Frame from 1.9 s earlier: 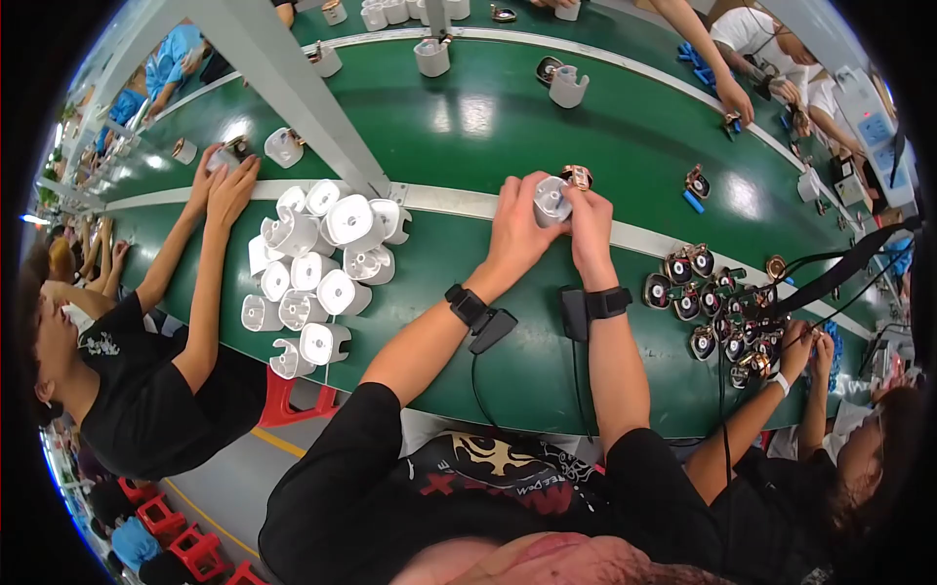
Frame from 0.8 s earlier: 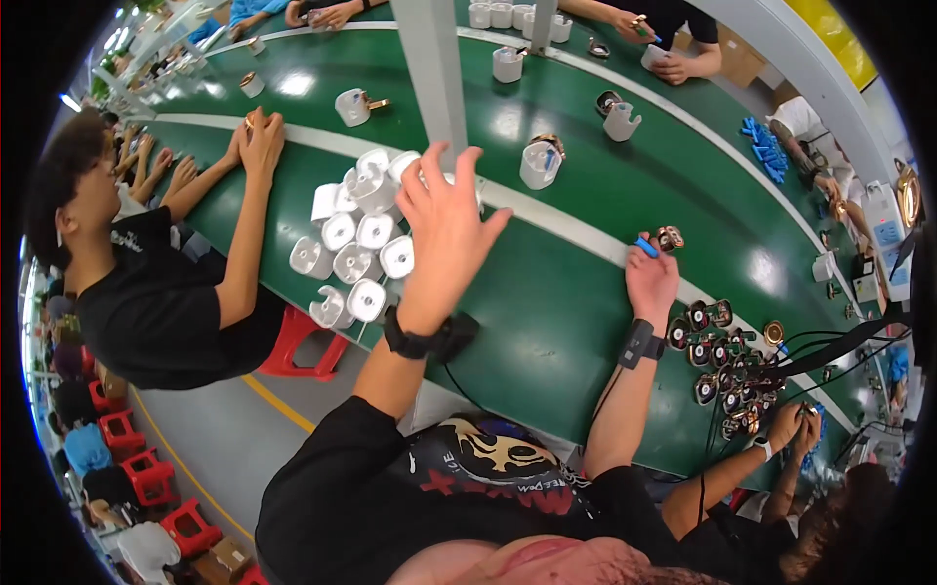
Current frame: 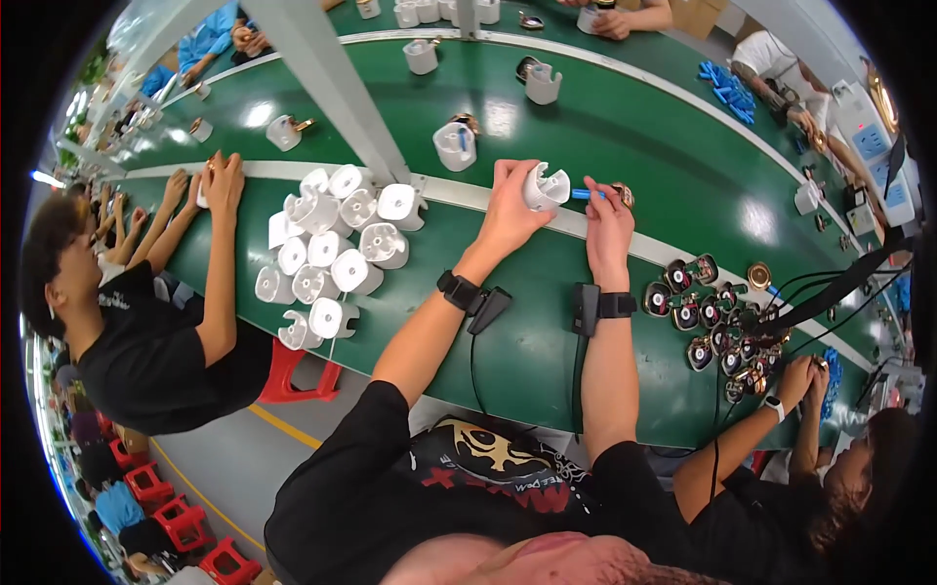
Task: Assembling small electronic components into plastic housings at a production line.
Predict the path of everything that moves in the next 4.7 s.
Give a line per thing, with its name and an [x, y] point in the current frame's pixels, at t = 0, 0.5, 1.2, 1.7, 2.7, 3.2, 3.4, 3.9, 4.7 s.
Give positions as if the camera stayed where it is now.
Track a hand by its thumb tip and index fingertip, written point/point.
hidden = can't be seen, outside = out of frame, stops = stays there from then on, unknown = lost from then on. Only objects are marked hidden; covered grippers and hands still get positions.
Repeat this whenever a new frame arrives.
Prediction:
white plastic housing: [546, 187] [544, 193] [546, 188] [545, 178] [533, 187] [538, 187] [526, 187] [514, 180] [559, 190]
gold speaker assembly with blue battery: [621, 196] [621, 187] [616, 167] [615, 164] [575, 157] [582, 164] [568, 158] [554, 159] [592, 166]
left hand: [550, 212]/[538, 164] [551, 223]/[533, 177] [563, 218]/[540, 166] [550, 210]/[556, 161] [542, 214]/[556, 168] [543, 216]/[554, 174] [538, 214]/[542, 169] [527, 208]/[522, 165] [571, 203]/[578, 151]
right hand: [596, 194]/[596, 183] [596, 182]/[591, 167] [580, 161]/[576, 147] [576, 163]/[573, 148] [552, 176]/[547, 162] [549, 173]/[543, 162] [538, 164]/[533, 153] [530, 164]/[518, 152] [571, 171]/[558, 166]

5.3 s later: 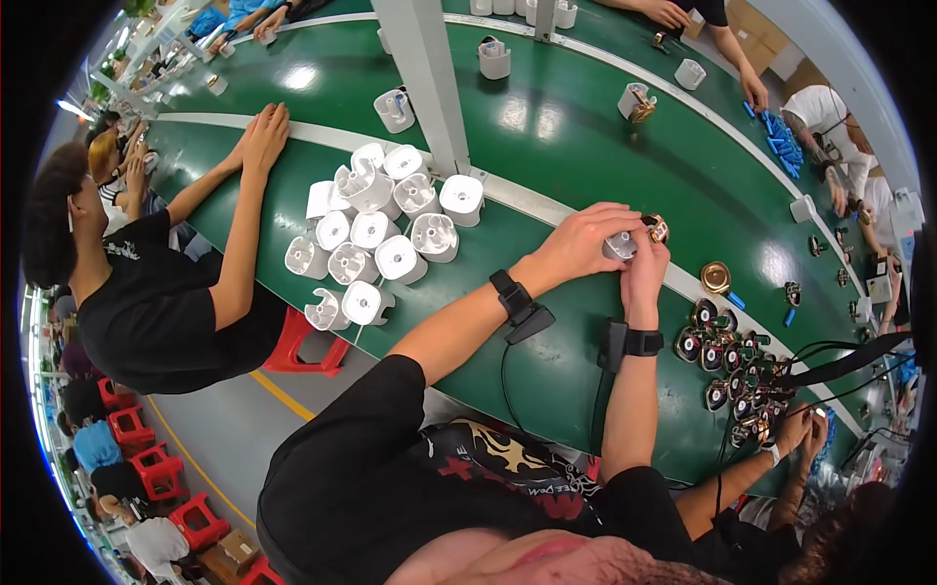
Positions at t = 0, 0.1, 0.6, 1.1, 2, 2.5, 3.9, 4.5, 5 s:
white plastic housing: [621, 246] [608, 241] [599, 235] [634, 273] [622, 271] [627, 273] [622, 251] [608, 187] [581, 155]
gold speaker assembly with blue battery: [654, 228] [646, 224] [637, 218] [672, 248] [661, 253] [664, 253] [650, 251] [624, 172] [595, 144]
gold speaker assembly with blue battery: [714, 276] [714, 276] [714, 276] [714, 276] [714, 276] [714, 276] [714, 276] [680, 264] [732, 311]
left hand: [619, 264]/[639, 224] [613, 260]/[631, 220] [603, 257]/[618, 213] [674, 247]/[674, 225] [643, 230]/[635, 227] [640, 230]/[633, 225] [584, 260]/[587, 215] [582, 199]/[577, 157] [470, 202]/[490, 179]
right hand: [636, 224]/[627, 220] [629, 220]/[619, 215] [617, 214]/[606, 208] [657, 239]/[648, 236] [638, 237]/[630, 232] [636, 235]/[629, 232] [648, 252]/[630, 250] [645, 253]/[640, 248] [653, 240]/[644, 217]

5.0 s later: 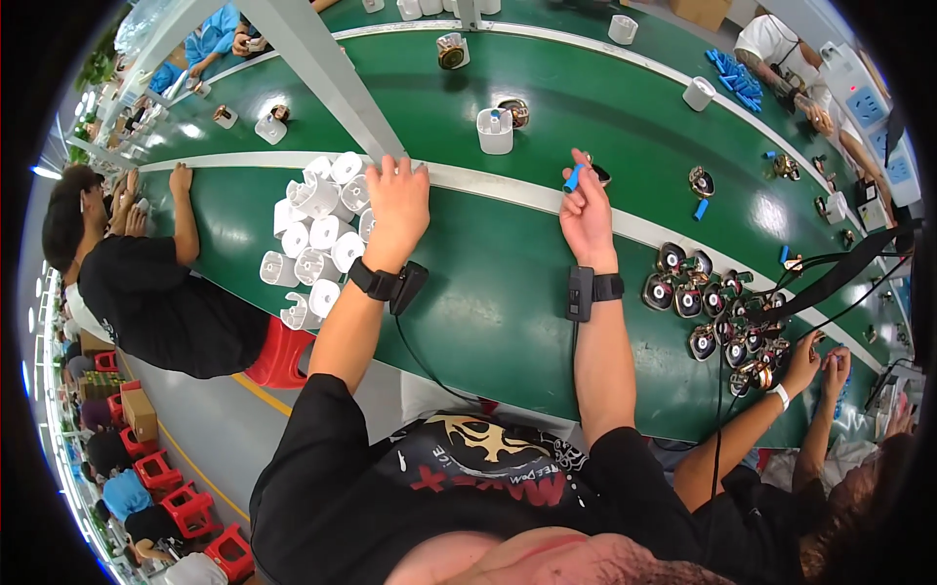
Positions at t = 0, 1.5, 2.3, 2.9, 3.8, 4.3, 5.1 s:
white plastic housing: hidden [534, 171] [550, 184] [542, 189] [535, 192] [536, 193] [519, 192]
gold speaker assembly with blue battery: [596, 173] [566, 150] [578, 157] [577, 157] [562, 149] [568, 153] [548, 168]
left hand: [407, 194]/[418, 168] [554, 192]/[537, 157] [570, 215]/[553, 168] [548, 167]/[541, 147] [559, 171]/[556, 168] [558, 172]/[555, 166] [432, 191]/[502, 192]
right hand: [587, 168]/[572, 150] [559, 177]/[555, 161] [579, 177]/[564, 163] [564, 181]/[550, 175] [554, 178]/[540, 172] [551, 179]/[537, 173] [551, 167]/[533, 167]

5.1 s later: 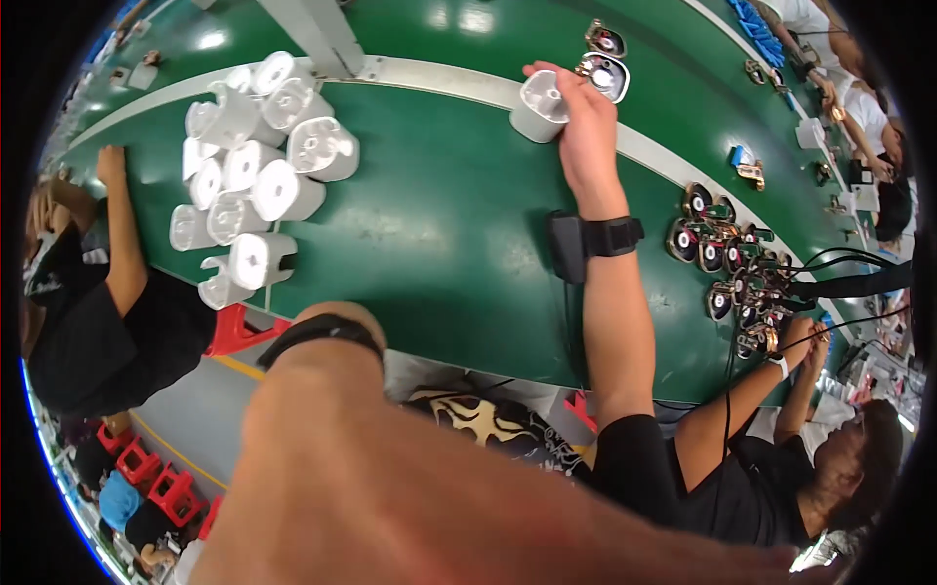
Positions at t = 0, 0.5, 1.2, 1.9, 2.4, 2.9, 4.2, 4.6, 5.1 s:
white plastic housing: [540, 105] [552, 110] [551, 25] outside stops
gold speaker assembly with blue battery: [602, 76] [618, 80] [614, 33] outside stops
white plastic housing: [322, 149] [322, 149] [322, 149] [322, 149] [428, 129] [576, 99] [594, 68] [616, 52] outside
gold speaker assembly with blue battery: [605, 39] [605, 39] [605, 39] outside [759, 77] hidden [715, 12] [700, 16] outside
right hand: [559, 75]/[531, 72] [559, 75]/[536, 70] [567, 93]/[546, 94] [549, 49]/[561, 47] [605, 75]/[585, 58] [611, 83]/[608, 68] [568, 99]/[560, 86] [569, 99]/[561, 86] [614, 74]/[630, 72]

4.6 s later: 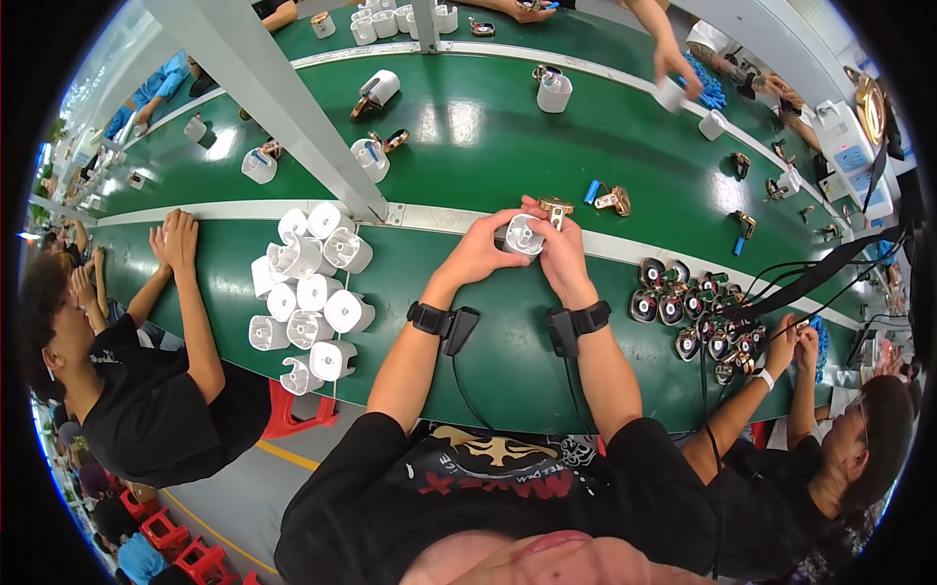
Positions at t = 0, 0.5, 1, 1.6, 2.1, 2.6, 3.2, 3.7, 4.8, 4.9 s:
white plastic housing: [524, 235] [448, 200] stops
gold speaker assembly with blue battery: [555, 211] [456, 174] stops
white plastic housing: [348, 312] [348, 312] [389, 299] [449, 283] [531, 233] [530, 233] [523, 224] [516, 231] [510, 232] [505, 232]
gold speaker assembly with blue battery: [613, 200] hidden hidden [566, 207] [573, 213] [605, 220] [617, 226] [577, 236] [560, 231] [549, 232]
left hand: [526, 262]/[533, 214] [482, 221]/[451, 184] [398, 317]/[385, 284] [449, 293]/[442, 239] [538, 255]/[524, 200] [533, 253]/[531, 209] [525, 246]/[516, 188] [538, 254]/[519, 202] stops
right hand: [534, 218]/[527, 207] [569, 182]/[581, 176] [560, 180]/[567, 175] [548, 219]/[558, 211] [575, 218]/[568, 217] [585, 200]/[571, 189] [575, 203]/[566, 189] [555, 216]/[551, 206] [539, 223]/[540, 208] [535, 225]/[536, 211]

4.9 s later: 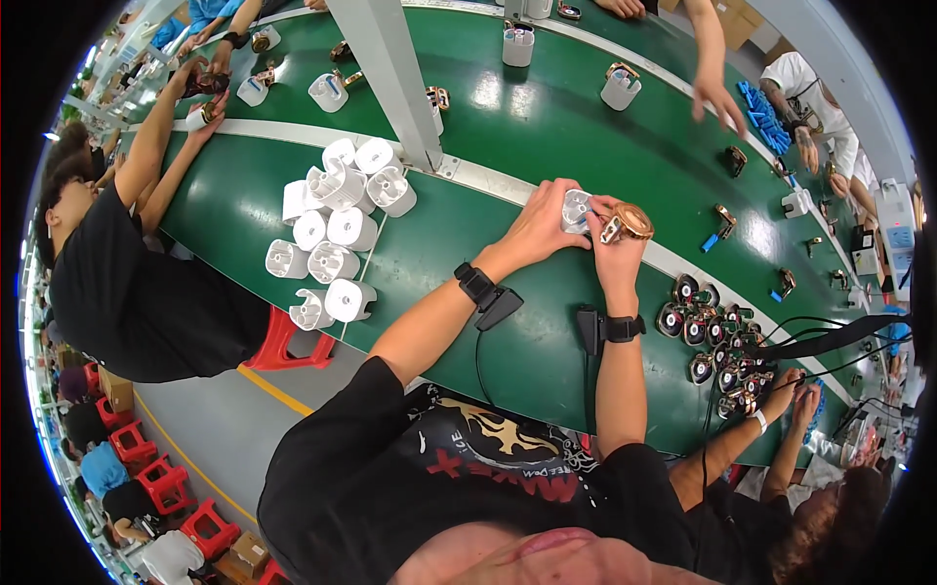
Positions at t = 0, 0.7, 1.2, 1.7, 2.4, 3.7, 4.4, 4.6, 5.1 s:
white plastic housing: [577, 212] [591, 220] [572, 184] [539, 134] [452, 108] stops
gold speaker assembly with blue battery: [627, 224] [632, 227] [614, 205] [573, 141] [483, 109] stops
white plastic housing: [391, 190] [391, 190] [391, 190] [391, 190] [391, 190] [543, 205] [547, 214] [552, 230] [548, 219]
gold speaker assembly with blue battery: [725, 221] [725, 221] [725, 221] [725, 221] [681, 199] [678, 210] [533, 238] [528, 242] [526, 220]
left hand: [586, 245]/[577, 189] [588, 242]/[583, 198] [574, 209]/[562, 169] [546, 165]/[512, 123] [515, 195]/[494, 163] [547, 236]/[545, 186] [556, 239]/[556, 189] stops
right hand: [590, 214]/[594, 200] [602, 215]/[596, 193] [594, 212]/[591, 204] [600, 215]/[595, 207] [663, 209]/[676, 217] [610, 189]/[608, 173] [574, 201]/[571, 185] [576, 206]/[572, 191] [570, 205]/[565, 190]

